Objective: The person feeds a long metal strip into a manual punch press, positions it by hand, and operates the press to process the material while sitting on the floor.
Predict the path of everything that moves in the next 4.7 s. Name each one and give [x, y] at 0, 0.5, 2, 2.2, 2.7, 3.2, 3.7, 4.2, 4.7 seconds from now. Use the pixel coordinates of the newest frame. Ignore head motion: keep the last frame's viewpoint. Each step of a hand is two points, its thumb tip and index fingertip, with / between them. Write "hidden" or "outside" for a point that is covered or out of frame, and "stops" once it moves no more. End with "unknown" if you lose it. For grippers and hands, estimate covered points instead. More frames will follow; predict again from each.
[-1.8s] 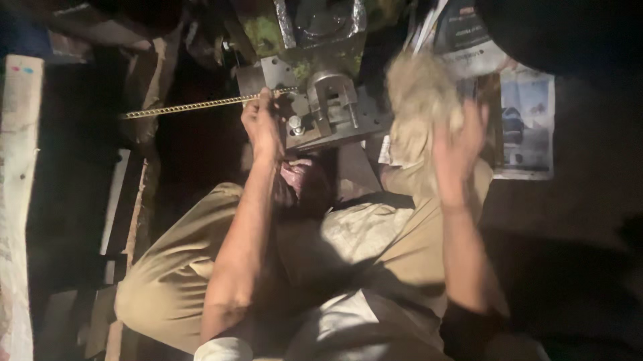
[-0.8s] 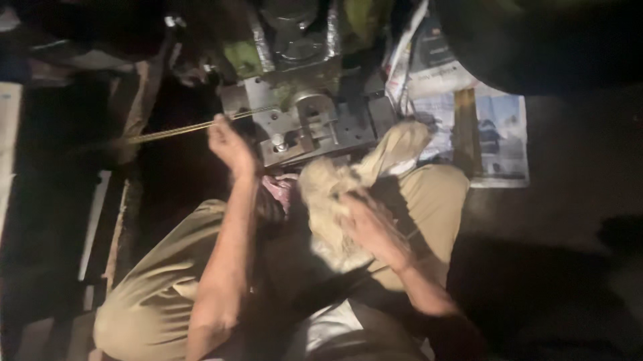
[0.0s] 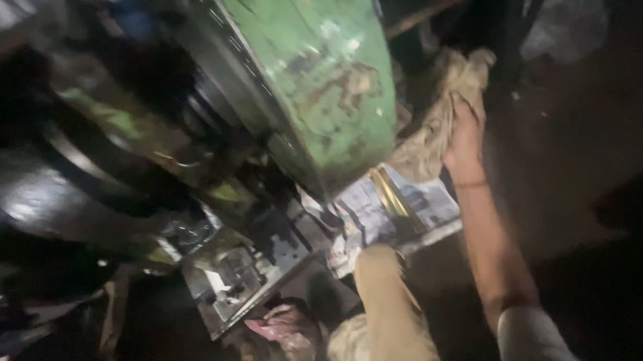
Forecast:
perforated brass strip: [185, 350] [228, 298] hidden hidden hidden hidden hidden hidden hidden
long flat brass strip: hidden hidden hidden hidden [398, 200] [377, 213] [341, 235] [336, 203] [334, 202]
left hand: [208, 301]/[221, 310] [272, 298]/[280, 309] [213, 353]/[214, 337] [234, 345]/[234, 328] [265, 342]/[267, 323] [286, 336]/[283, 312] [285, 311]/[287, 305] [272, 326]/[272, 316] [256, 335]/[257, 328]
right hand: [457, 94]/[457, 75] [436, 81]/[439, 68] [407, 210]/[415, 207] [411, 210]/[414, 207] [409, 212]/[412, 217] [411, 227]/[409, 227] [310, 278]/[307, 278] [297, 220]/[298, 216] [295, 220]/[296, 217]

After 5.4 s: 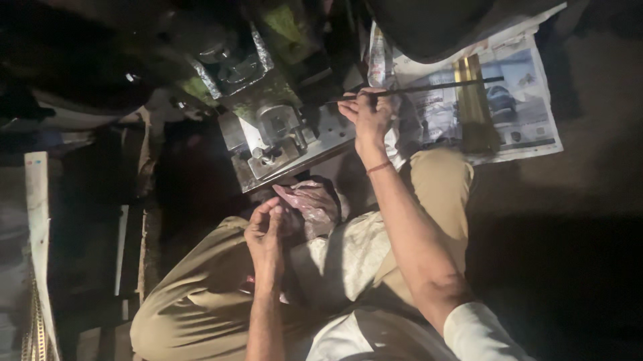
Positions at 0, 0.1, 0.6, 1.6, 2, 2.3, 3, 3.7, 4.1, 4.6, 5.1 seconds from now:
long flat brass strip: [412, 90] [410, 88] [365, 64] [378, 62] [376, 53] [370, 47] [370, 43] [355, 40] [352, 34] [350, 33] [353, 26]
left hand: [279, 209]/[279, 201] [278, 209]/[279, 200] [227, 157]/[232, 156] [246, 127]/[252, 127] [242, 130]/[248, 130] [241, 130]/[247, 129] [239, 133]/[243, 128] [249, 133]/[252, 124] stops
right hand: [363, 94]/[365, 89] [360, 93]/[361, 88] [345, 75]/[345, 77] [347, 77]/[347, 79] [344, 73]/[346, 74] [345, 62]/[339, 69] [342, 82]/[336, 66] [332, 74]/[332, 71] [324, 75]/[329, 74] [325, 74]/[329, 69] [332, 72]/[330, 64]

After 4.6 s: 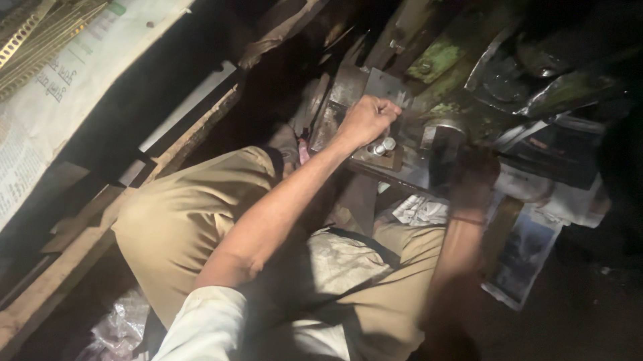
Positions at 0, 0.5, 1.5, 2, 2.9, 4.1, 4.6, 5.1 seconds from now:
long flat brass strip: [512, 160] [513, 157] [509, 162] [508, 162] [495, 181] [482, 194] [484, 196] [478, 194]
left hand: [392, 114]/[396, 112] [390, 116]/[394, 113] [389, 115]/[393, 112] [389, 117]/[393, 114] [395, 130]/[391, 133] [394, 136]/[390, 142] [390, 137]/[385, 143] [398, 137]/[392, 145]
right hand: [461, 153]/[465, 153] [459, 156]/[464, 150] [452, 153]/[455, 151] [457, 154]/[463, 151] [472, 165]/[463, 164] [474, 185]/[461, 181] stops

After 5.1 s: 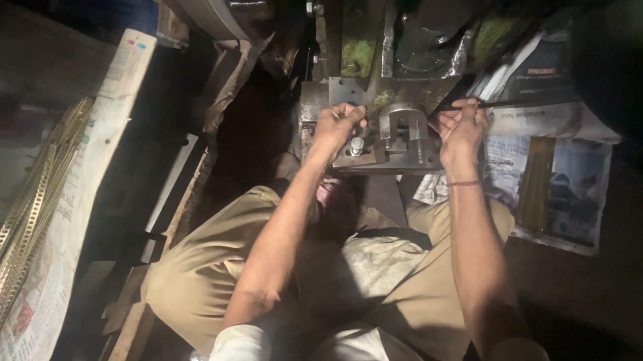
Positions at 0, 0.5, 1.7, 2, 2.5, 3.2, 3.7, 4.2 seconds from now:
long flat brass strip: [482, 105] [480, 107] [482, 106] [480, 104] [481, 108] [488, 106] [484, 110] [468, 112]

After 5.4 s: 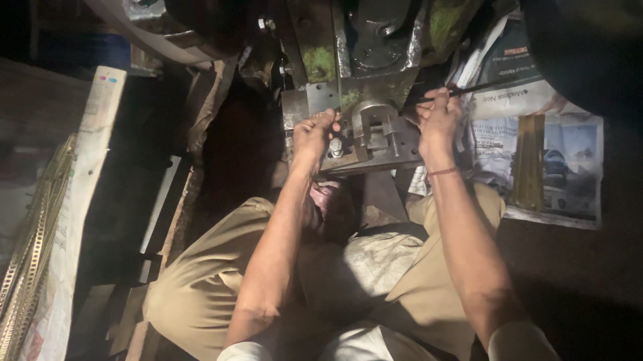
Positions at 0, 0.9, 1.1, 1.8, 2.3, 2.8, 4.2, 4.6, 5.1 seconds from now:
long flat brass strip: [427, 98] [425, 98] [423, 99] [419, 99] [416, 100] [412, 99] [408, 103] [405, 103] [402, 102]

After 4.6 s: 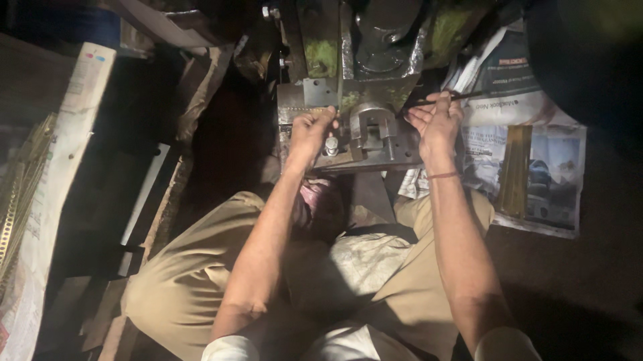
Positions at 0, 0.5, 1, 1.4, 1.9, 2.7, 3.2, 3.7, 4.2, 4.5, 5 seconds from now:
long flat brass strip: [408, 102] [405, 102] [404, 101] [401, 102] [399, 102] [388, 101] [378, 102] [375, 102] [373, 102] [369, 101] [366, 101]

